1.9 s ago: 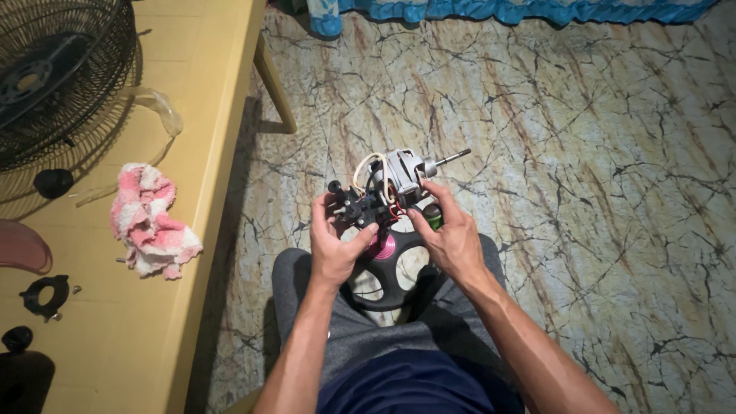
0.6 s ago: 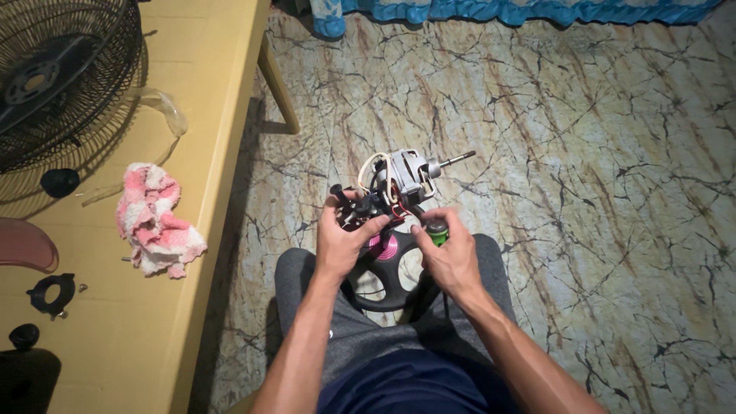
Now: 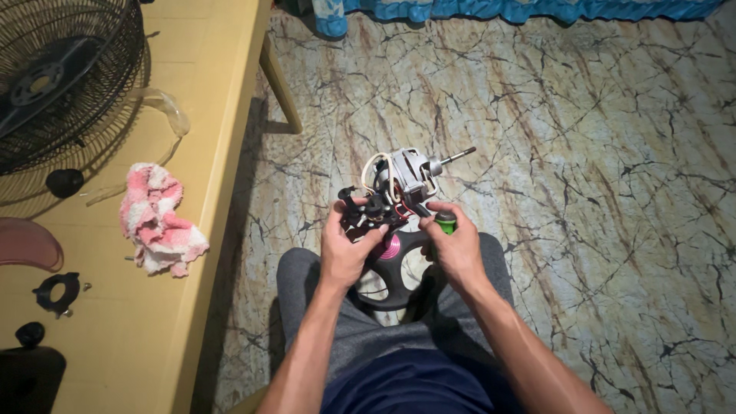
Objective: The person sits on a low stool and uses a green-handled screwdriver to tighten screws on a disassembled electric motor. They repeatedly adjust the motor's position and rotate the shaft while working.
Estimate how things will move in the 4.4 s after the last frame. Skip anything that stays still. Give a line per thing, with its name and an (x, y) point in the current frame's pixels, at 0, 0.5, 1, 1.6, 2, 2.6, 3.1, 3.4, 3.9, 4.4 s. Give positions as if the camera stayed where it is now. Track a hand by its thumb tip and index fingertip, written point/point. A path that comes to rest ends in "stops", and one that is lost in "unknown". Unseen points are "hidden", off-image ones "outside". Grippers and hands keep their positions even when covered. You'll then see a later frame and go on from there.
electric fan motor on stand: (403, 179) (400, 176) (402, 173) (397, 169) (393, 167) stops
green-handled screwdriver: (445, 225) (459, 217) (470, 203) (482, 183) (475, 182) (474, 179) (471, 177) (474, 180) stops
left hand: (383, 229)/(366, 204) (372, 216)/(344, 178) (365, 200)/(343, 179) (389, 208)/(381, 196) (403, 206)/(374, 192) (399, 198)/(370, 190) (404, 197)/(376, 189) (402, 197)/(380, 188) (405, 196)/(389, 184) (403, 196)/(390, 185)
right hand: (423, 222)/(427, 209) (441, 207)/(442, 201) (461, 197)/(468, 176) (483, 182)/(498, 158) (473, 179)/(490, 162) (464, 176)/(481, 159) (461, 177)/(481, 159) (462, 180)/(481, 161) (471, 183)/(491, 164) (466, 182)/(486, 165)

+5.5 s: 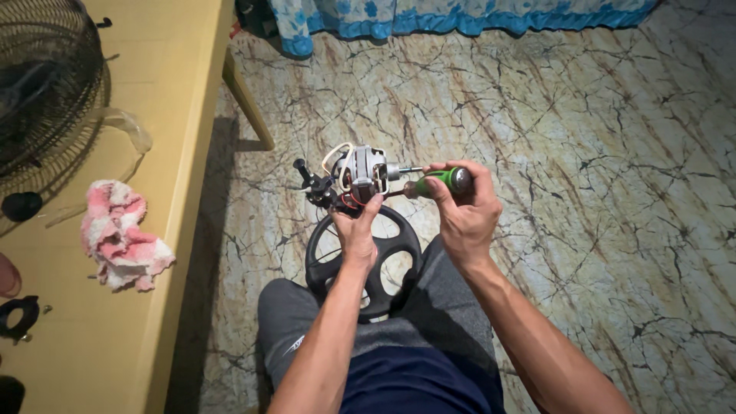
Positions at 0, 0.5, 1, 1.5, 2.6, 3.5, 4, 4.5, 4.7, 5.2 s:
green-handled screwdriver: (435, 184) (432, 185) (420, 187) (409, 179) (388, 166) (398, 171) (393, 170) (392, 170) (386, 170) (396, 165)
left hand: (378, 201)/(360, 189) (364, 191)/(351, 187) (366, 192)/(356, 188) (369, 193)/(355, 189) (368, 195)/(355, 187) (369, 193)/(361, 186) (367, 193)/(357, 184) (357, 206)/(353, 190) (366, 200)/(354, 192) (365, 200)/(351, 186)
right hand: (430, 177)/(448, 163) (423, 184)/(442, 164) (405, 189)/(430, 168) (397, 182)/(419, 160) (385, 180)/(377, 140) (385, 181)/(394, 165) (382, 182)/(387, 164) (380, 179)/(381, 160) (381, 179)/(380, 161) (391, 180)/(385, 157)

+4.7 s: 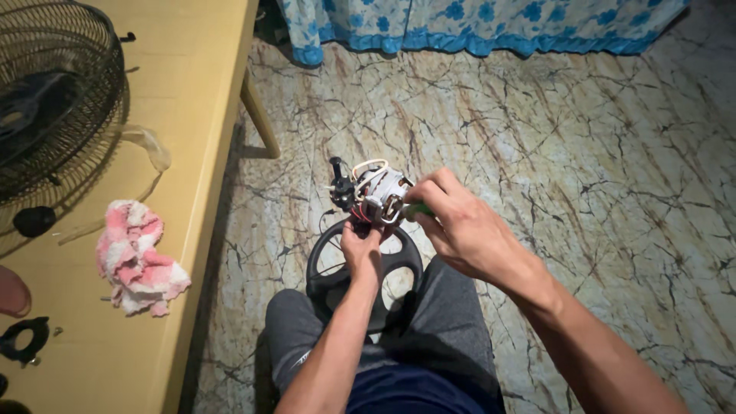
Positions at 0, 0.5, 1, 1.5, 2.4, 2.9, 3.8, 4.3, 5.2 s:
right hand: (412, 218)/(412, 201) (422, 221)/(418, 198) (408, 222)/(412, 208) (407, 218)/(419, 205) (414, 215)/(423, 200) (413, 223)/(416, 204) (412, 226)/(418, 208) (418, 220)/(435, 206) (415, 218)/(430, 198)

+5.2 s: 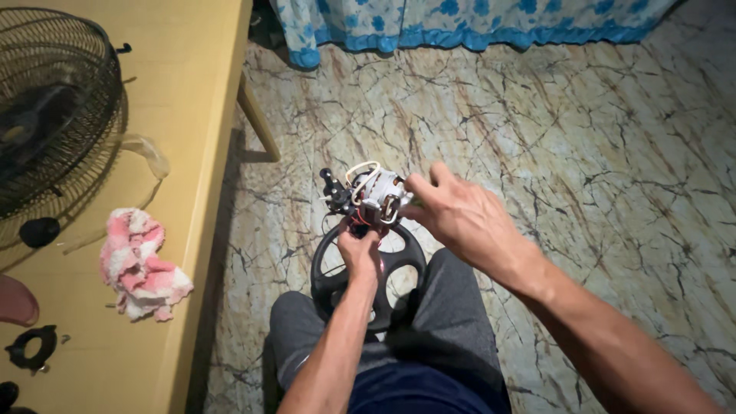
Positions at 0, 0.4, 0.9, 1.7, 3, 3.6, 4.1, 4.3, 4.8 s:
right hand: (408, 216)/(421, 196) (404, 224)/(409, 191) (401, 221)/(407, 203) (402, 222)/(407, 203) (406, 222)/(404, 198) (403, 222)/(406, 206) (402, 227)/(398, 196) (404, 226)/(408, 208) (405, 227)/(402, 200)

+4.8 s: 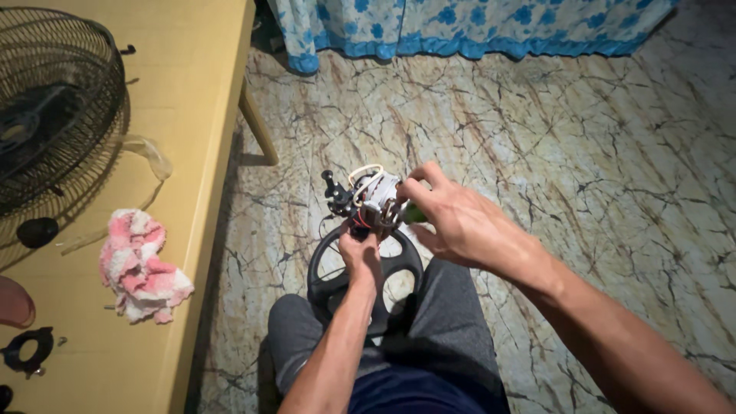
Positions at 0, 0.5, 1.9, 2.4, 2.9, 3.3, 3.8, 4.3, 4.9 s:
right hand: (408, 227)/(405, 200) (412, 230)/(406, 202) (409, 226)/(421, 205) (412, 227)/(414, 202) (418, 230)/(416, 210) (408, 225)/(418, 204) (413, 222)/(409, 195) (411, 219)/(411, 185) (409, 220)/(413, 184)

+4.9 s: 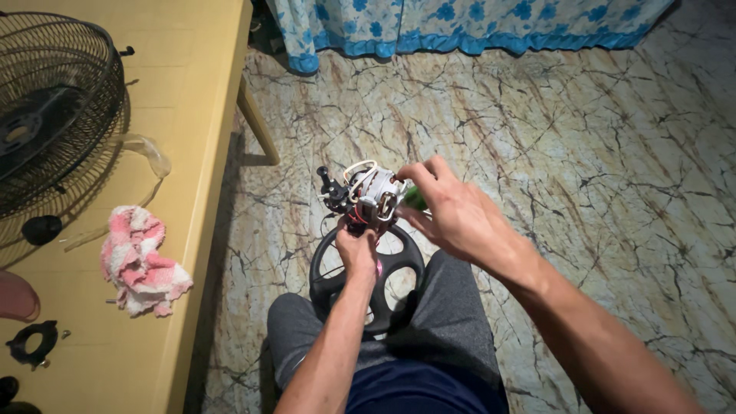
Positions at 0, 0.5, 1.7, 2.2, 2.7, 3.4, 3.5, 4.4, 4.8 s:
left hand: (374, 230)/(362, 211) (375, 222)/(362, 210) (376, 220)/(361, 209) (357, 219)/(356, 213) (354, 221)/(348, 213) (355, 217)/(352, 216) (355, 217)/(351, 216) (378, 233)/(376, 227) (375, 224)/(377, 222)
right hand: (400, 213)/(403, 178) (400, 210)/(404, 181) (386, 204)/(407, 171) (393, 203)/(407, 175) (406, 201)/(416, 175) (402, 207)/(410, 180) (402, 208)/(407, 177) (406, 195)/(425, 166) (400, 213)/(408, 176)

